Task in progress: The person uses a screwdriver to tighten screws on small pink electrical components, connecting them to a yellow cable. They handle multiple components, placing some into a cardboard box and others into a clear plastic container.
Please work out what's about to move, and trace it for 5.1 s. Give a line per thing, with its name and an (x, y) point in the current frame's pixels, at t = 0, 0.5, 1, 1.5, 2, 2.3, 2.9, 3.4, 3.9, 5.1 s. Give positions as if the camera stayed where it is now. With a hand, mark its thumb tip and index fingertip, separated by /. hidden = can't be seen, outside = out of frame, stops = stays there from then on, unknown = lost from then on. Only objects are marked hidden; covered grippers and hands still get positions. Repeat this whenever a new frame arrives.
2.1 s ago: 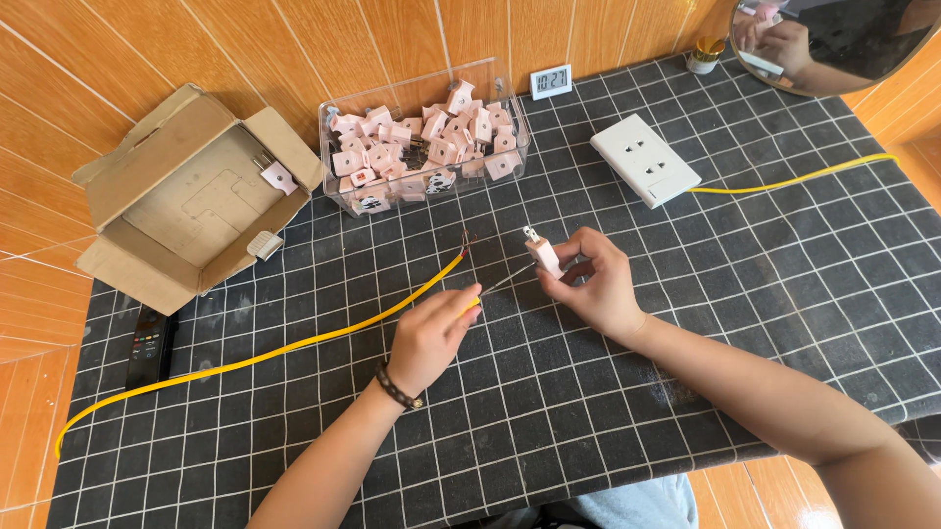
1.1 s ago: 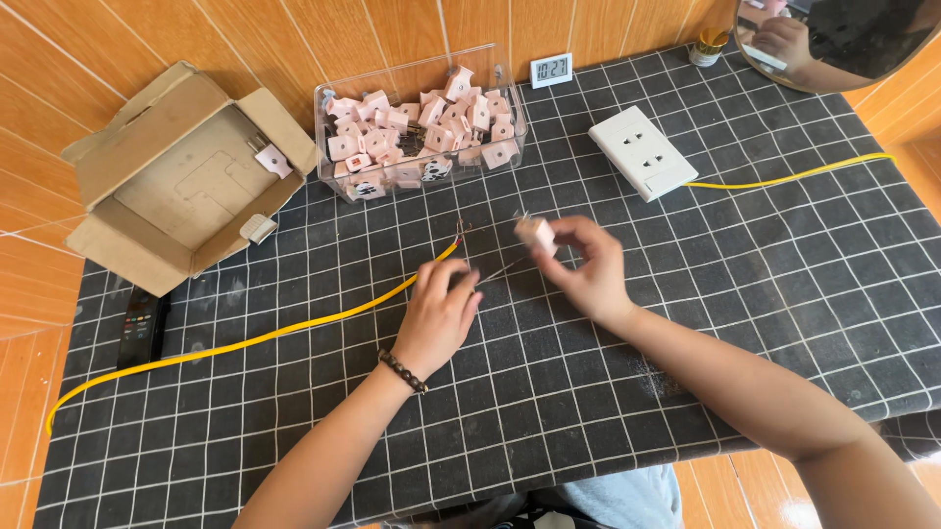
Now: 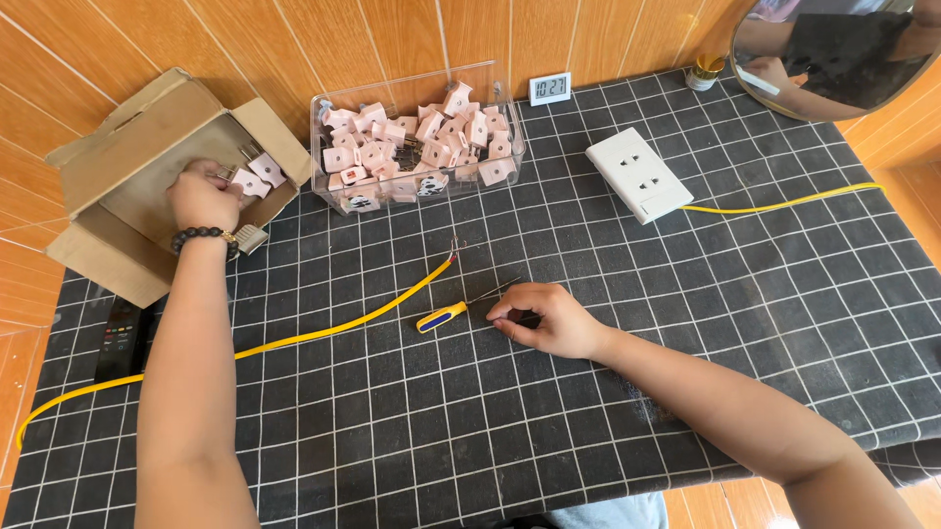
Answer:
yellow and blue screwdriver: (459, 307) (459, 307) (459, 307) (459, 307) (459, 307) (459, 307) (459, 307) (459, 307) (459, 307) (443, 287)
pink plug body: hidden hidden hidden hidden hidden hidden hidden hidden (443, 129) (527, 255)
left hand: (250, 176)/(227, 151) (242, 166)/(245, 142) (397, 168)/(396, 139) (388, 130)/(371, 124) (389, 126)/(369, 117) (386, 131)/(392, 124) (426, 119)/(411, 107) (425, 141)/(427, 121) (430, 104)/(434, 130) (456, 289)/(433, 277)
right hand: (491, 319)/(490, 319) (492, 319)/(489, 317) (492, 322)/(489, 318) (494, 321)/(489, 319) (494, 321)/(489, 318) (497, 325)/(491, 322) (496, 320)/(491, 317) (497, 318)/(491, 316) (511, 289)/(499, 276) (536, 259)/(517, 248)

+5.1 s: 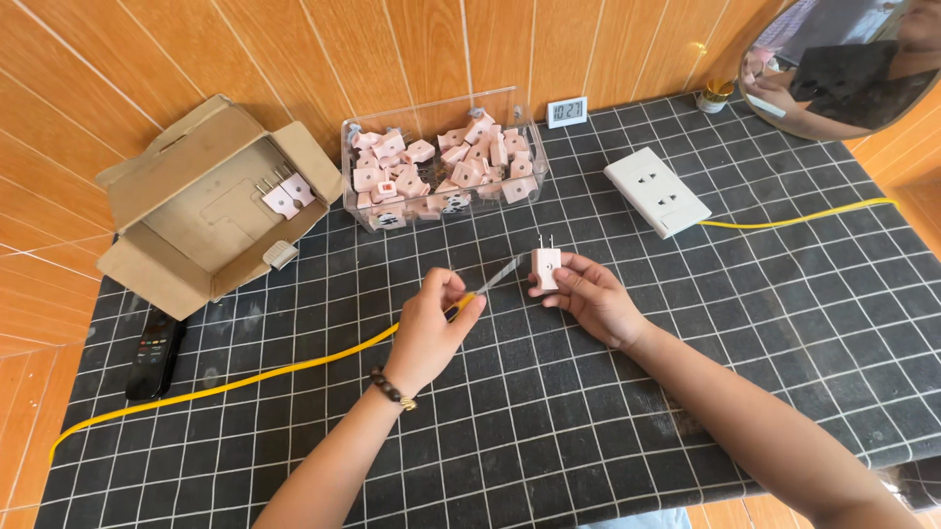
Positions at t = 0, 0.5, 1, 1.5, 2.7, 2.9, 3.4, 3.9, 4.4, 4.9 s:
yellow and blue screwdriver: (469, 298) (487, 312) (492, 319) (493, 317) (487, 309) (488, 316) (484, 319) (481, 320) (480, 320) (486, 313)
pink plug body: (548, 267) (558, 276) (575, 257) (564, 277) (567, 282) (564, 280) (563, 286) (559, 289) (557, 289) (559, 280)
left hand: (481, 300)/(459, 289) (486, 320)/(489, 302) (492, 324)/(495, 309) (495, 324)/(496, 312) (478, 316)/(489, 306) (475, 317)/(489, 304) (467, 318)/(482, 309) (461, 311)/(477, 314) (462, 311)/(478, 313) (481, 322)/(482, 295)
right hand: (557, 271)/(538, 260) (570, 268)/(543, 256) (574, 264)/(561, 241) (583, 265)/(542, 268) (563, 294)/(555, 273) (562, 296)/(556, 271) (565, 300)/(554, 276) (558, 304)/(549, 278) (556, 304)/(547, 279) (559, 294)/(551, 271)

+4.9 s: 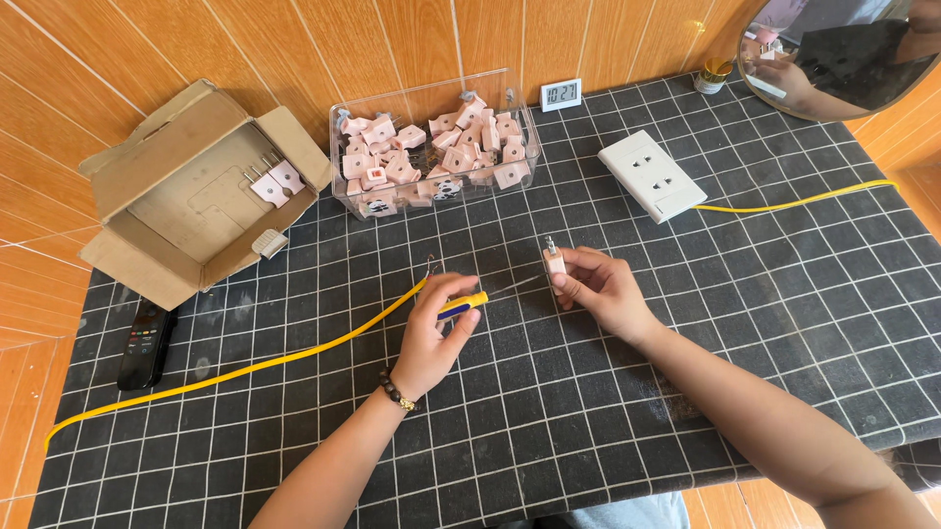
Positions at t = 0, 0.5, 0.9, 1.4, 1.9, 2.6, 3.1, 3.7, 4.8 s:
pink plug body: (554, 264) (554, 266) (553, 267) (548, 270) (548, 267) (551, 265) (551, 265) (556, 262) (529, 269)
left hand: (474, 308)/(476, 280) (471, 298)/(477, 289) (472, 298)/(480, 289) (452, 288)/(470, 294) (461, 292)/(474, 293) (456, 289)/(471, 291) (465, 293)/(476, 292) (455, 289)/(465, 291) (458, 290)/(466, 290)
right hand: (554, 278)/(546, 255) (553, 277)/(543, 258) (554, 278)/(544, 259) (546, 281)/(536, 261) (549, 279)/(539, 262) (552, 273)/(542, 258) (552, 270)/(543, 260) (553, 272)/(554, 258) (570, 257)/(579, 236)

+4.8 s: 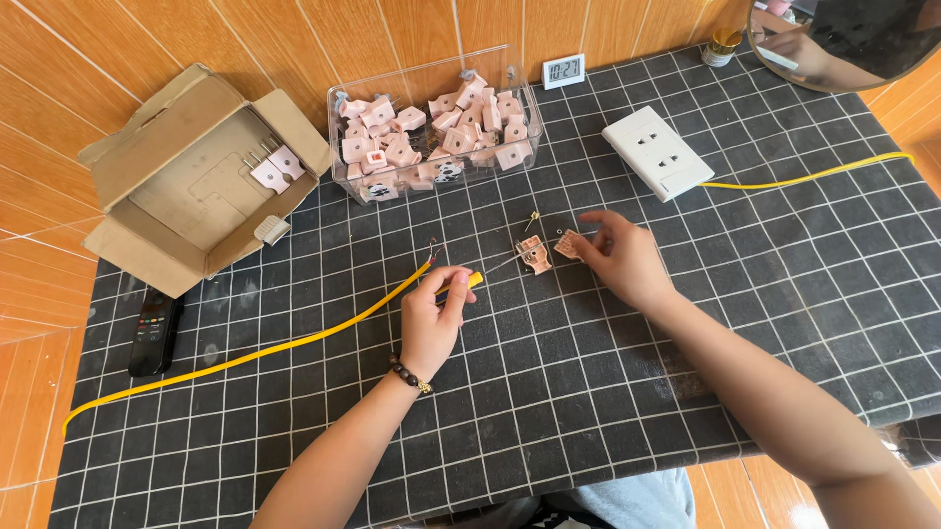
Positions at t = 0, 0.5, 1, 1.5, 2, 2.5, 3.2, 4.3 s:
yellow and blue screwdriver: (475, 278) (476, 274) (477, 276) (474, 277) (478, 276) (477, 280) (478, 278) (455, 258)
left hand: (462, 275)/(470, 275) (460, 272)/(474, 274) (462, 271)/(475, 275) (461, 273)/(474, 278) (464, 273)/(476, 278) (463, 276)/(474, 278) (465, 275)/(477, 279) (456, 271)/(449, 256)

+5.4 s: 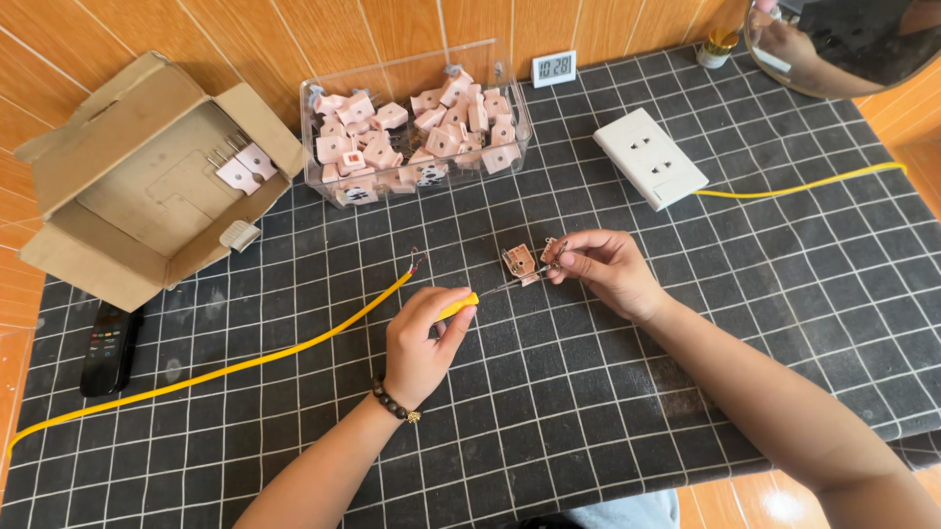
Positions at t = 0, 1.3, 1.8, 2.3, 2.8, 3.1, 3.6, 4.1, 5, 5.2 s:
pink plug cover half: (554, 251) (554, 251) (554, 251) (554, 251) (554, 251) (554, 251) (562, 247) (581, 215) stops
metal plug prong: (553, 262) (546, 264) (546, 264) (545, 268) (545, 269) (545, 283) (555, 295) stops
left hand: (471, 308)/(470, 295) (466, 299)/(466, 280) (453, 293)/(466, 293) (445, 289)/(459, 290) (436, 282)/(454, 292) stops
right hand: (560, 255)/(554, 251) (553, 259)/(550, 253) (552, 261)/(550, 254) (548, 266)/(546, 260) (550, 271)/(548, 263) (551, 293)/(550, 286) (566, 263)/(571, 237) (573, 233)/(587, 206) (534, 271)/(529, 267) (554, 252)/(541, 245)

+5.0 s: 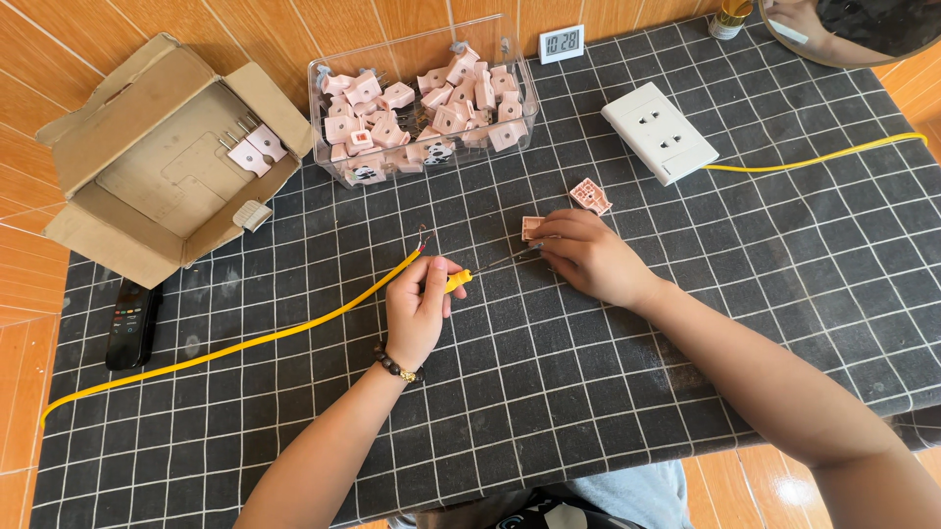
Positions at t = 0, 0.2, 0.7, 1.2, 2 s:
pink plug body: (535, 228) (539, 229) (539, 229) (539, 234) (567, 206)
right hand: (542, 252)/(537, 248) (562, 233)/(549, 226) (555, 256)/(554, 244) (553, 258)/(549, 253) (578, 228)/(577, 215)

